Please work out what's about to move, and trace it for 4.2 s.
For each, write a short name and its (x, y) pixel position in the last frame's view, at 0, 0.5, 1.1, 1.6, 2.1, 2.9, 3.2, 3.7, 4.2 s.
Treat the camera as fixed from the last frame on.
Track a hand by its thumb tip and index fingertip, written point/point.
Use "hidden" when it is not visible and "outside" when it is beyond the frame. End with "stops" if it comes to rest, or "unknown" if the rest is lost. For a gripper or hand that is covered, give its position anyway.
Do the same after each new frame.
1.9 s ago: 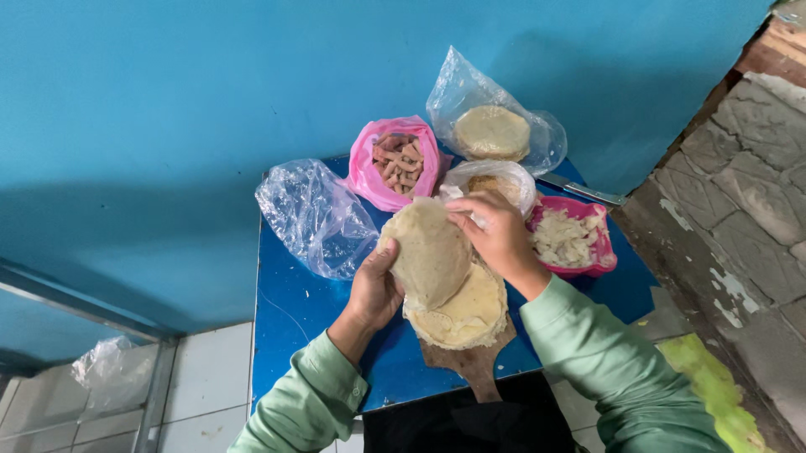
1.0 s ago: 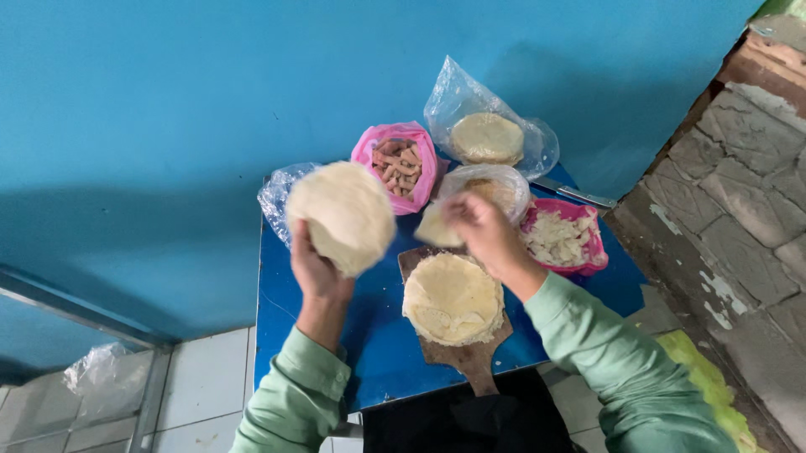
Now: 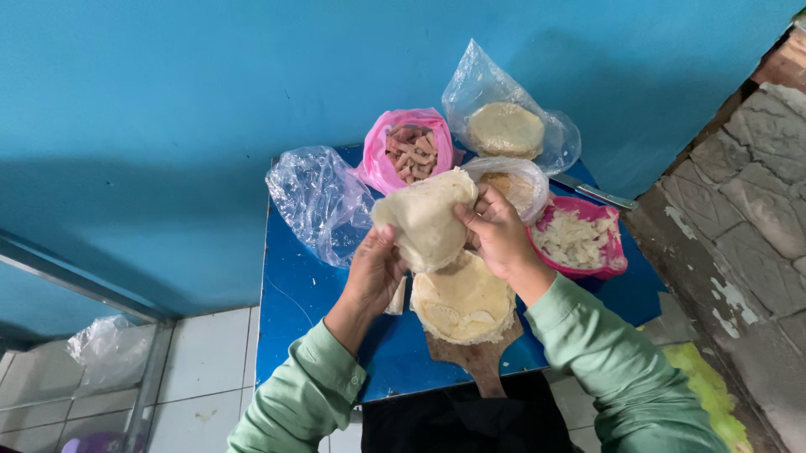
handful stack of round pastry wrappers: (426, 220) (413, 218) (428, 234) (414, 241) (420, 234) (398, 216) (403, 218) (367, 216) (379, 224)
single thin pastry wrapper: hidden hidden hidden hidden (449, 205) (486, 200) (504, 200) (500, 244) (464, 284)
left hand: (392, 225)/(405, 213) (400, 231)/(398, 211) (429, 255)/(417, 217) (387, 226)/(398, 217) (379, 221)/(396, 210) (354, 213)/(377, 194) (354, 213)/(379, 198) (327, 214)/(349, 194) (338, 217)/(361, 201)
right hand: (461, 206)/(460, 192) (421, 264)/(421, 238) (450, 217)/(451, 217) (407, 230)/(422, 196) (455, 207)/(452, 193) (529, 167)/(528, 165) (561, 162)/(560, 163) (511, 212)/(506, 210) (479, 279)/(468, 240)

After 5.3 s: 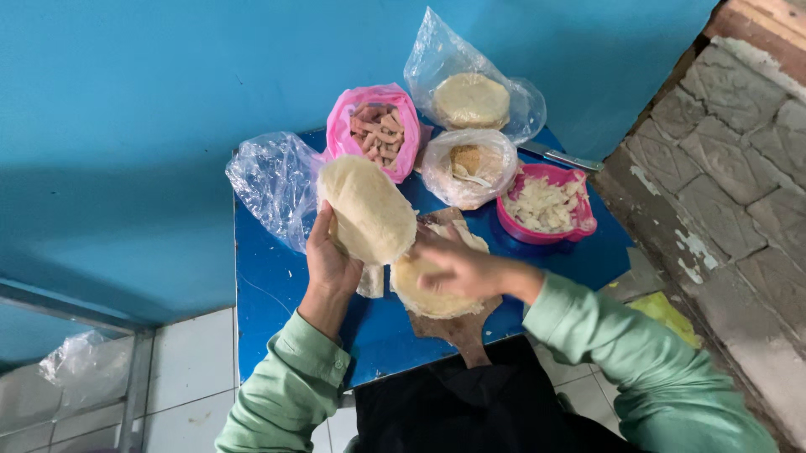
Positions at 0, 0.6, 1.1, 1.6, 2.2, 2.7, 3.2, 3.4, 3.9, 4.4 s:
handful stack of round pastry wrappers: (366, 209) (364, 210) (365, 210) (362, 211) (379, 211) (384, 202) (402, 195) (403, 199) (399, 201) (399, 206)
left hand: (325, 204)/(349, 187) (322, 207)/(345, 190) (323, 206)/(344, 189) (321, 208)/(344, 191) (344, 212)/(368, 194) (381, 237)/(367, 192) (408, 254)/(395, 203) (409, 253)/(398, 203) (384, 232)/(393, 204) (390, 233)/(391, 207)
right hand: (419, 287)/(398, 247) (447, 240)/(441, 214) (430, 248)/(437, 230) (425, 245)/(431, 227) (400, 262)/(407, 239) (396, 244)/(400, 232) (396, 231)/(410, 224) (405, 224)/(410, 220) (401, 237)/(403, 227) (406, 221)/(404, 229)

